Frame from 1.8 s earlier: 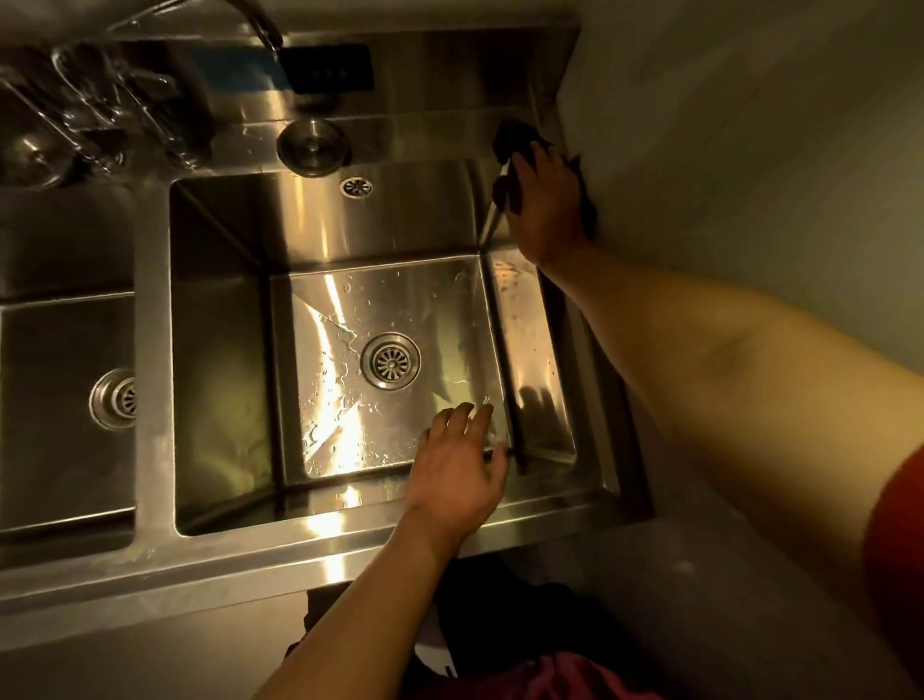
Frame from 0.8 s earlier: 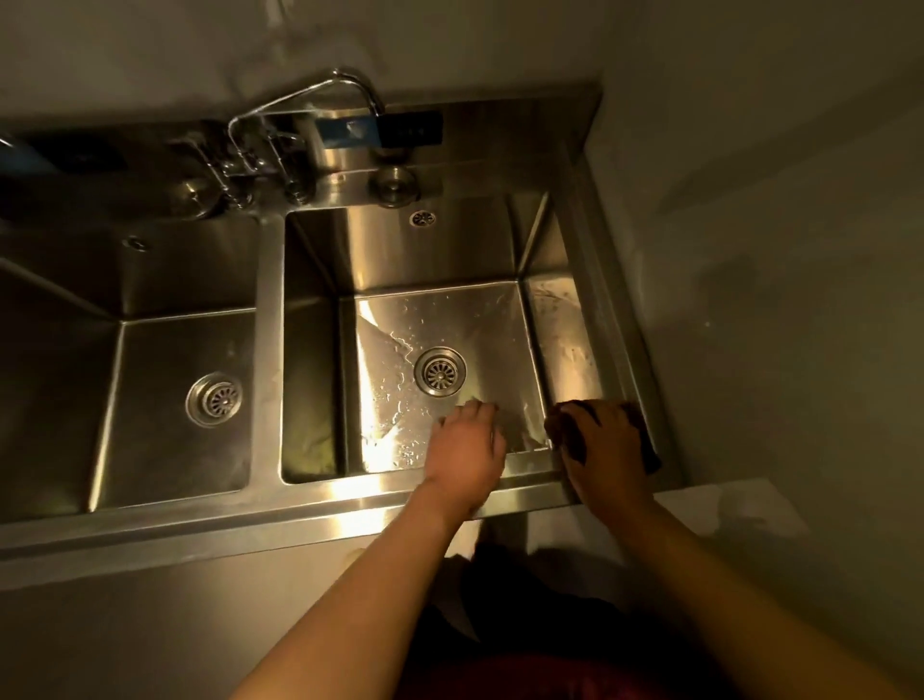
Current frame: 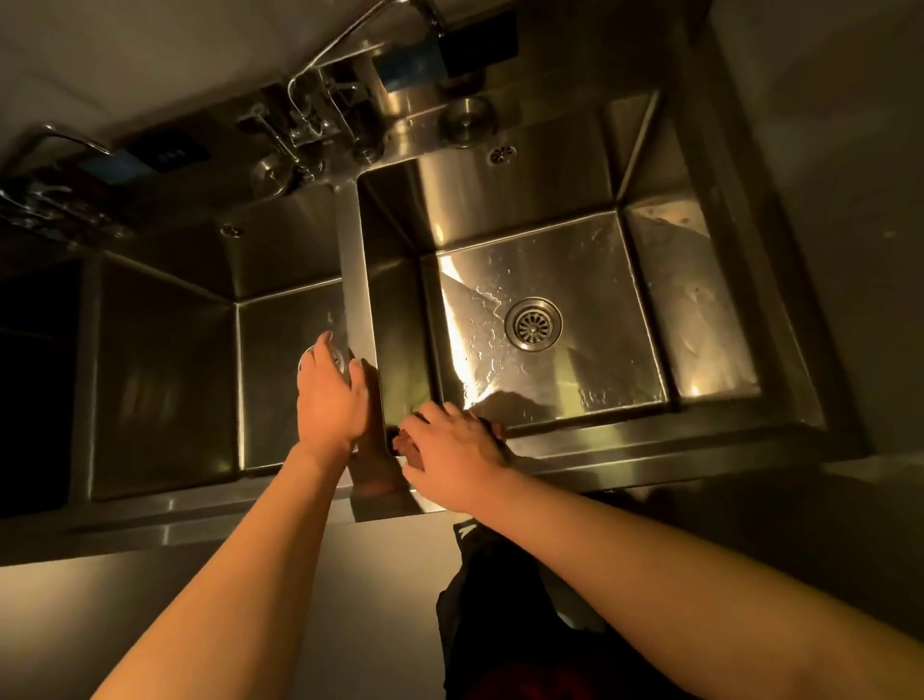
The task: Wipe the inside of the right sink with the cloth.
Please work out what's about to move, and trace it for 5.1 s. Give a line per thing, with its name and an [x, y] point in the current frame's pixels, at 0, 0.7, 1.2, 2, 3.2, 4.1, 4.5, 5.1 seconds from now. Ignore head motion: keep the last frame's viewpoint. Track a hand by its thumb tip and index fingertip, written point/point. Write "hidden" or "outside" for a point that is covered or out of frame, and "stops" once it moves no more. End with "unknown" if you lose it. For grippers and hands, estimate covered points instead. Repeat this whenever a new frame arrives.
dark brown cloth: [419, 442] [400, 375] [396, 266] [424, 389] [416, 363] [453, 424] [556, 399] [468, 410]
left hand: [355, 359]/[327, 335] [350, 285]/[357, 299] [352, 286]/[361, 293] [351, 285]/[362, 288] [352, 285]/[360, 294] [353, 282]/[355, 292] stops
right hand: [406, 462]/[409, 435] [388, 369]/[395, 359] [375, 286]/[390, 256] [417, 362]/[431, 367] [421, 346]/[426, 348] [411, 435]/[426, 443] [539, 417]/[549, 417] [433, 428]/[449, 444]

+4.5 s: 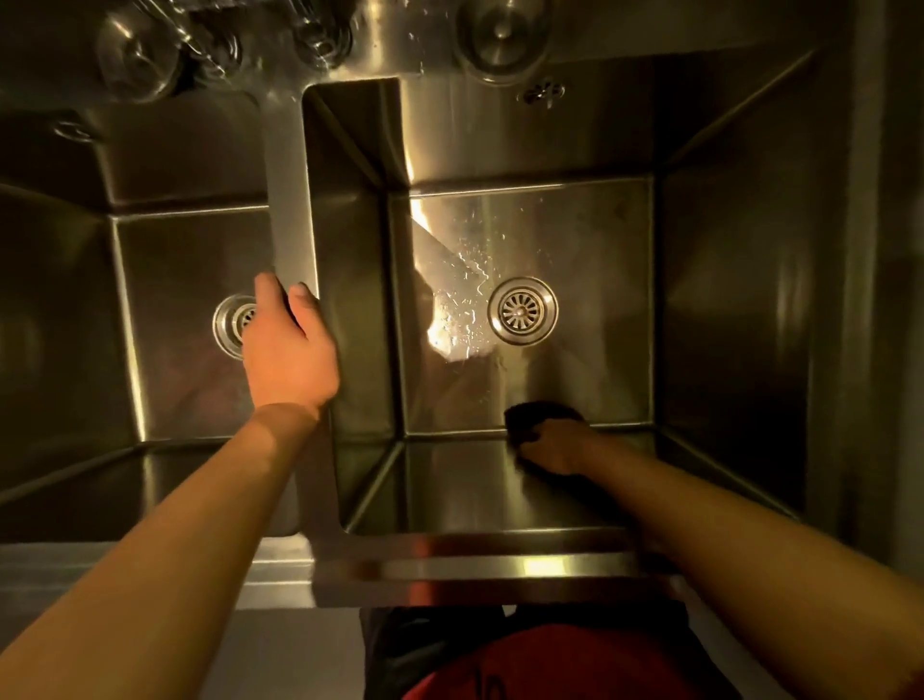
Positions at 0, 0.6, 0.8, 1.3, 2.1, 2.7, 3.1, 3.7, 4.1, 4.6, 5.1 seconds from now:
dark brown cloth: [540, 424] [444, 462] [424, 462] [513, 446] [689, 410] [662, 212] [660, 254] [713, 341] [689, 226] [670, 411] [507, 247]
left hand: [292, 288]/[290, 296] [286, 287]/[284, 289] [290, 287]/[290, 301] [294, 290]/[269, 248] [381, 319]/[285, 264] [388, 315]/[286, 256] [392, 314]/[285, 255] [395, 314]/[284, 261] [391, 315]/[286, 261] [392, 315]/[286, 256] [396, 324]/[292, 264]
right hand: [520, 448]/[527, 439] [400, 495]/[416, 497] [380, 492]/[391, 498] [496, 459]/[510, 459] [660, 452]/[670, 443] [660, 258]/[654, 219] [666, 315]/[663, 286] [711, 388]/[723, 359] [691, 280]/[693, 254] [690, 447]/[684, 433] [530, 288]/[507, 277]

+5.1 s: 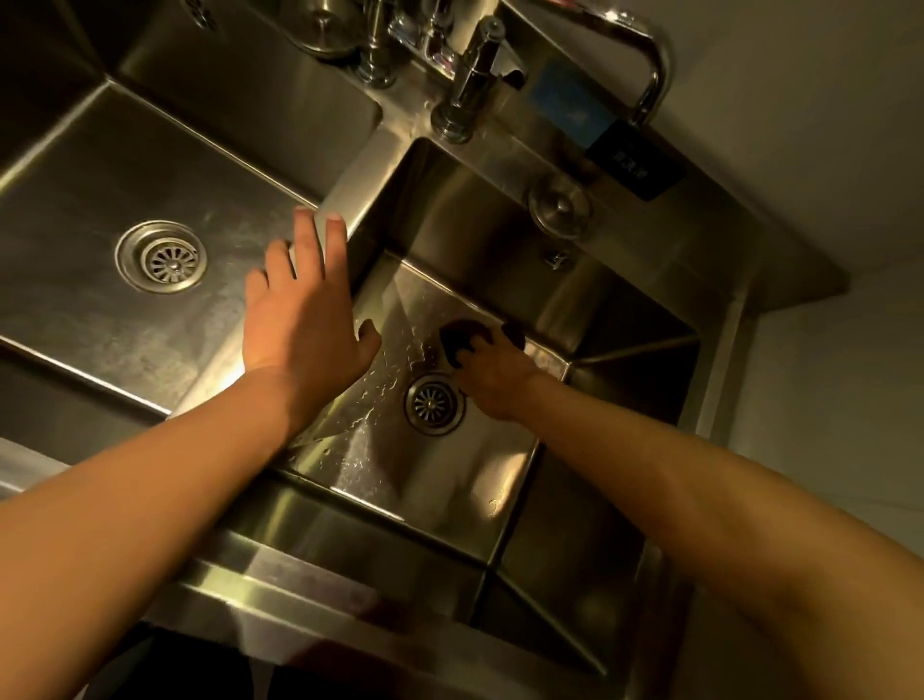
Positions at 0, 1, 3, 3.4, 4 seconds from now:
dark brown cloth: [475, 341] [588, 325] [465, 319] [484, 362] [514, 432]
left hand: [372, 335]/[329, 231] [371, 337]/[330, 232] [370, 324]/[332, 218] [378, 323]/[339, 215] [345, 337]/[342, 216]
right hand: [477, 380]/[459, 364] [603, 354]/[586, 336] [442, 355]/[455, 311] unknown

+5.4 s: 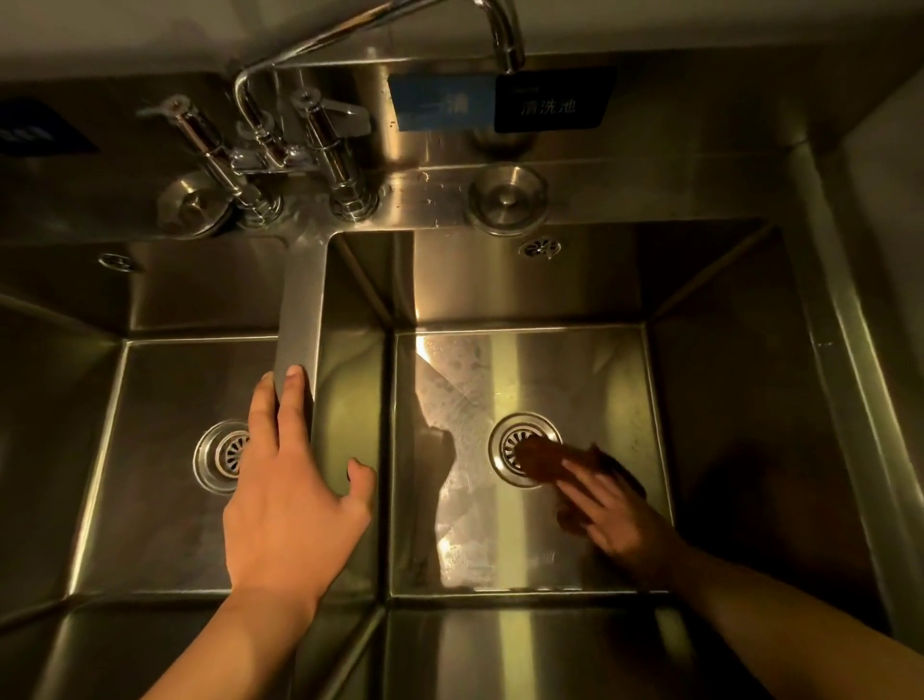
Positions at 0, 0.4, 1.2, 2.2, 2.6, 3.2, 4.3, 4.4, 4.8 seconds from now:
dark brown cloth: [566, 468] [577, 364] [443, 544] [443, 500] [586, 457] [505, 364] [441, 529] [449, 549] [443, 368]
right hand: [589, 536]/[561, 484] [560, 396]/[570, 364] [473, 585]/[445, 565] [478, 552]/[444, 526] [605, 494]/[583, 454] [490, 396]/[486, 377] [452, 572]/[434, 540] [473, 588]/[442, 560] [450, 401]/[437, 372]

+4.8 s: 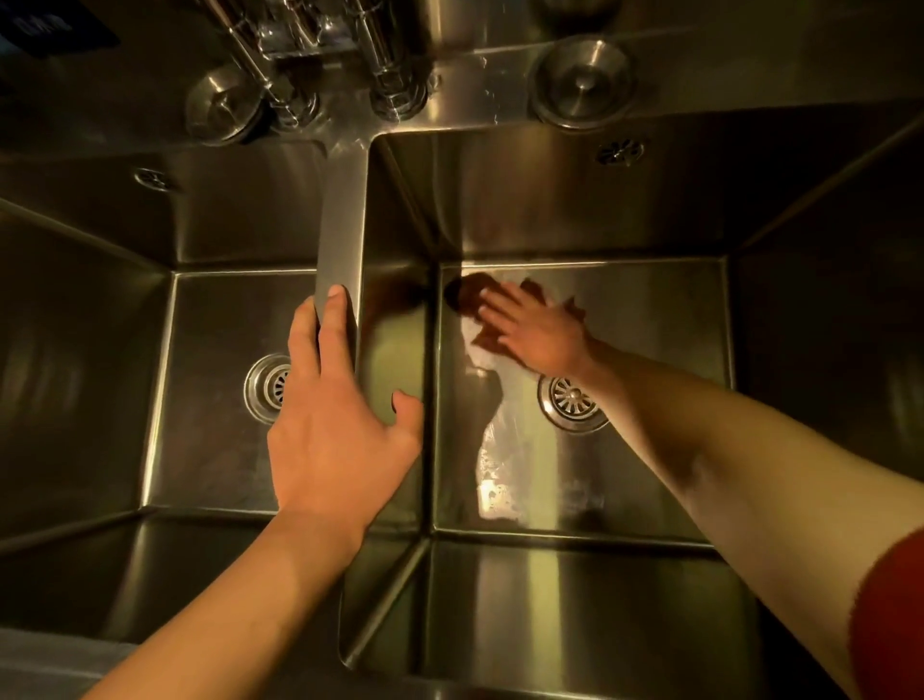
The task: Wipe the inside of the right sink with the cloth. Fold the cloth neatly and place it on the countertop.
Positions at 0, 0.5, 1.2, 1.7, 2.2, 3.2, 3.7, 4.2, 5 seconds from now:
dark brown cloth: [491, 303] [658, 377] [505, 307] [637, 406] [469, 446] [713, 466] [770, 558] outside hidden
left hand: [407, 392]/[339, 291] [406, 392]/[336, 289] [406, 393]/[337, 292] [406, 393]/[335, 291] [408, 394]/[339, 290] [411, 400]/[340, 292] [412, 420]/[334, 312] [203, 447]/[230, 357] unknown
right hand: [498, 339]/[484, 308] [658, 430]/[651, 394] [514, 342]/[502, 311] [642, 458]/[633, 427] [497, 473]/[485, 459] [704, 501]/[708, 486] [797, 593]/[776, 523] unknown

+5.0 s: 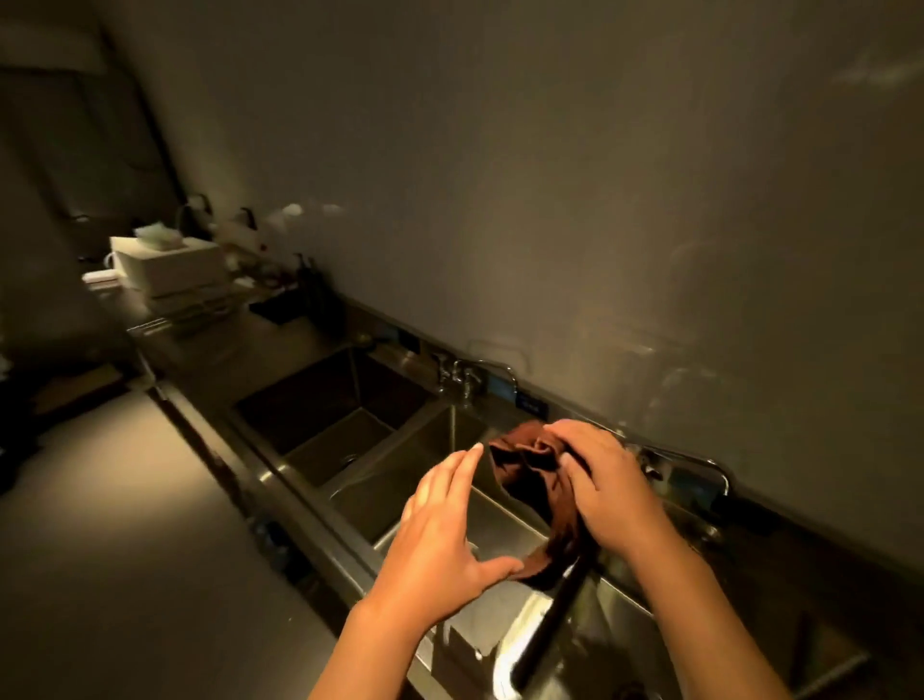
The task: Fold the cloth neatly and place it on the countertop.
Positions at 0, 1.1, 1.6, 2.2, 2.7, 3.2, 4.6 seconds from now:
dark brown cloth: [537, 491] [105, 466] [3, 485] [57, 363] [35, 330] [5, 316] [208, 291]
left hand: [526, 562]/[476, 439] [114, 481]/[116, 433] [19, 485]/outside [43, 372]/[38, 357] outside outside [205, 290]/[213, 286]
right hand: [566, 456]/[545, 429] [46, 471]/[63, 420] outside [52, 377]/[36, 348] [42, 343]/[19, 316] [10, 323]/[3, 301] [201, 296]/[210, 282]

